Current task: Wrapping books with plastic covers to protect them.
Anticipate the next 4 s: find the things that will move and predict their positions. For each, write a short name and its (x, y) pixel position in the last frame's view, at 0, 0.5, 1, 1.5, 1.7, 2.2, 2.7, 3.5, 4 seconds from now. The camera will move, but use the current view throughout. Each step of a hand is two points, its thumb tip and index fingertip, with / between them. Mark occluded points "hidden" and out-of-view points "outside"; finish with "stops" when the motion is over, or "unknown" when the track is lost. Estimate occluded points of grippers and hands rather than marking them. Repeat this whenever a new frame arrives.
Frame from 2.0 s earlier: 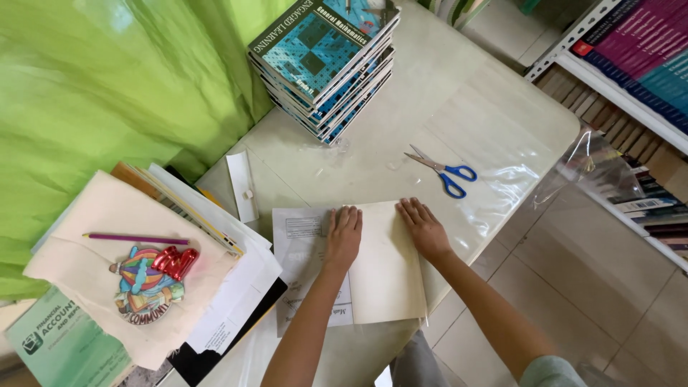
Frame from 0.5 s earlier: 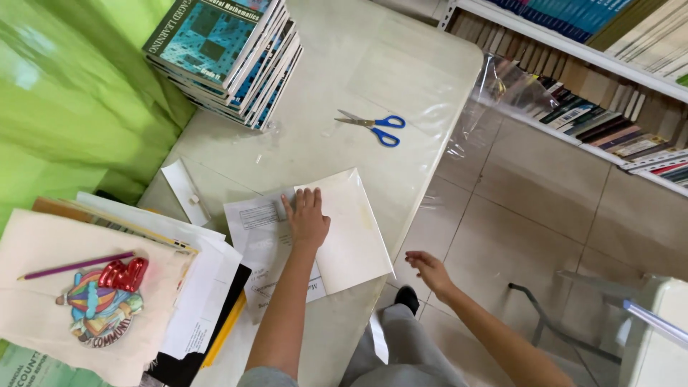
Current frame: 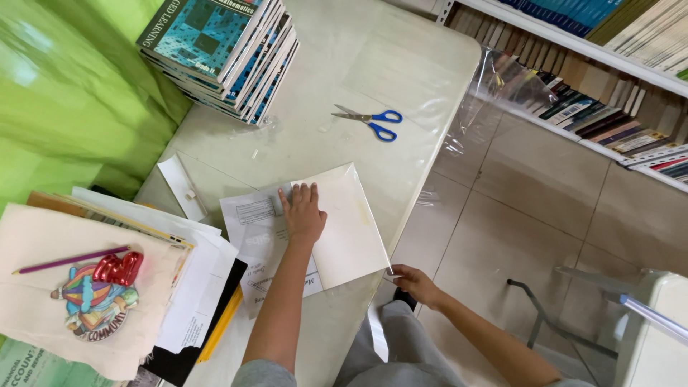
small piece of clear tape: (384, 276) (384, 281) (382, 283) (381, 285) (383, 286) (384, 279) (381, 274) (369, 241) (322, 180)
right hand: (397, 281)/(388, 269) (390, 286)/(387, 280) (388, 284)/(388, 282) (390, 281)/(386, 283) (393, 282)/(386, 285) (392, 272)/(390, 279) (391, 267)/(388, 272) (381, 237)/(376, 235) (330, 178)/(329, 177)

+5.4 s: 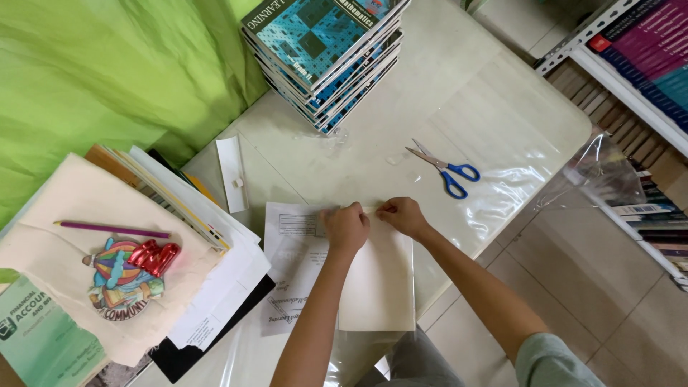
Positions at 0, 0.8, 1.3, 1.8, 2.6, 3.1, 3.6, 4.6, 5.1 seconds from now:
math textbook with clear plastic cover: (339, 269) (340, 269) (343, 270) (343, 271) (341, 269) (341, 271) (354, 249) (344, 214) (345, 221)
left hand: (362, 216)/(361, 219) (361, 216)/(364, 220) (366, 211)/(365, 217) (358, 216)/(360, 209) (355, 249)/(355, 225) (305, 254)/(273, 226) (303, 227)/(288, 211) (342, 252)/(342, 231) (313, 216)/(309, 184)
right hand: (380, 215)/(383, 213) (380, 217)/(383, 213) (383, 218)/(394, 216) (388, 220)/(399, 215) (395, 244)/(398, 230) (402, 264)/(410, 254) (415, 232)/(418, 226) (411, 220)/(418, 220) (396, 222)/(401, 218)

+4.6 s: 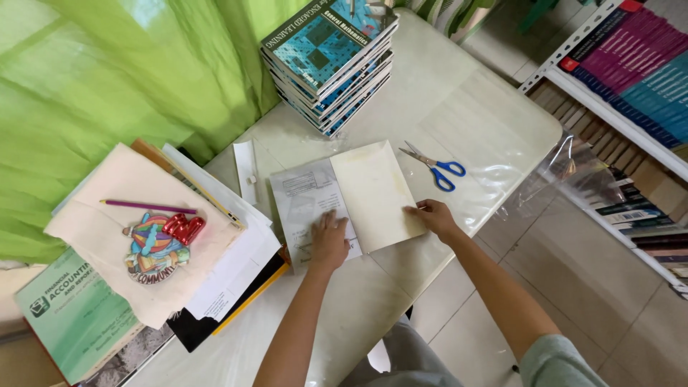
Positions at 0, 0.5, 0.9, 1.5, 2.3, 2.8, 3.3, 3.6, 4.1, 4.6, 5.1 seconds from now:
math textbook with clear plastic cover: (346, 205) (347, 206) (346, 214) (349, 213) (365, 190) (404, 222) (404, 212) (375, 212) (374, 220) (388, 212) (387, 213)
left hand: (345, 239)/(345, 220) (319, 206)/(315, 178) (315, 210)/(299, 195) (322, 205)/(312, 203) (330, 213)/(331, 207) (339, 241)/(337, 227) (379, 209)/(372, 201) (329, 199)/(325, 193) (316, 220)/(309, 218) (333, 222)/(327, 225) (330, 227)/(309, 205)
right hand: (406, 209)/(413, 211) (391, 201)/(395, 198) (371, 235)/(368, 227) (375, 219)/(378, 202) (421, 192)/(446, 186) (426, 199)/(423, 192) (430, 185)/(431, 182) (370, 229)/(360, 212) (415, 205)/(439, 192) (430, 180)/(439, 169) (357, 219)/(342, 196)

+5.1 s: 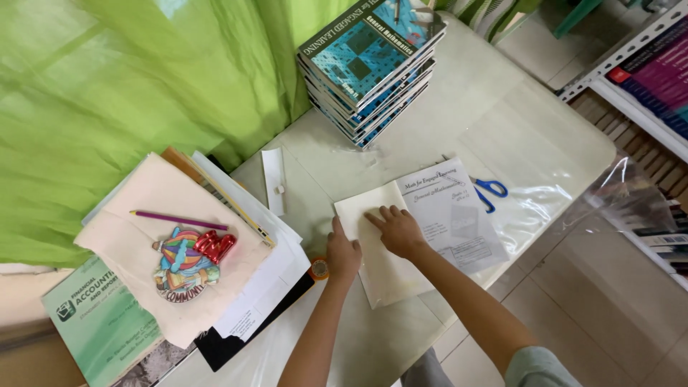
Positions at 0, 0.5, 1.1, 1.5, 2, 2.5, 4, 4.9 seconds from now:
left hand: (356, 242)/(335, 218) (359, 242)/(335, 209) (358, 243)/(335, 207) (360, 241)/(337, 207) (362, 242)/(335, 207) (347, 224)/(334, 208) (338, 214)/(337, 211) (337, 211)/(335, 210)
right hand: (384, 235)/(369, 210) (373, 219)/(366, 212) (343, 202)/(336, 201) (349, 207)/(346, 206) (354, 205)/(343, 201) (355, 206)/(341, 200) (392, 192)/(389, 187) (391, 192)/(388, 186)

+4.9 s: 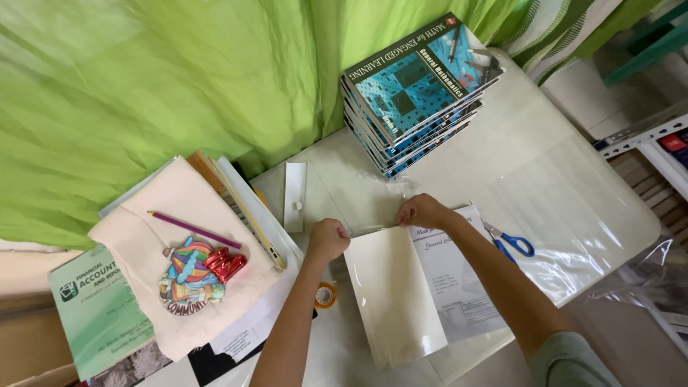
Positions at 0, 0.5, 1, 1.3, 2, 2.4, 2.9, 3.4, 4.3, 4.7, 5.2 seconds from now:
left hand: (346, 239)/(344, 237) (339, 247)/(343, 242) (345, 255)/(347, 253) (345, 259)/(344, 256) (341, 254)/(344, 249) (343, 253)/(346, 249) (342, 255)/(345, 248) (340, 268)/(344, 250) (345, 255)/(347, 250) (344, 262)/(347, 252) (349, 266)/(349, 262)
right hand: (404, 229)/(402, 222) (405, 231)/(402, 229) (409, 241)/(404, 236) (408, 243)/(399, 231) (407, 258)/(395, 234) (403, 257)/(396, 234) (403, 257)/(396, 233) (402, 257)/(395, 234) (404, 259)/(395, 236) (402, 258)/(396, 235) (399, 261)/(397, 238)

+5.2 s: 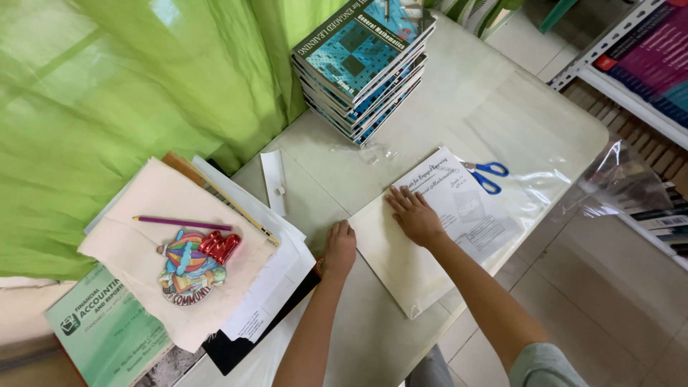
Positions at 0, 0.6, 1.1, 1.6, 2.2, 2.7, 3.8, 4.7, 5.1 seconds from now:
math textbook with clear plastic cover: (433, 232) (432, 233) (432, 234) (431, 234) (432, 233) (432, 231) (436, 235) (453, 241) (456, 241)
left hand: (349, 234)/(348, 230) (347, 232)/(347, 224) (345, 229)/(346, 226) (342, 224)/(342, 222) (341, 231)/(346, 223) (344, 231)/(346, 223) (350, 257)/(351, 244) (376, 297)/(379, 280) (377, 293)/(382, 277)
right hand: (394, 215)/(388, 195) (396, 220)/(388, 198) (395, 221)/(387, 199) (394, 220)/(386, 199) (394, 220)/(387, 199) (395, 220)/(388, 199) (398, 228)/(389, 207) (427, 254)/(402, 232) (436, 310)/(433, 292)

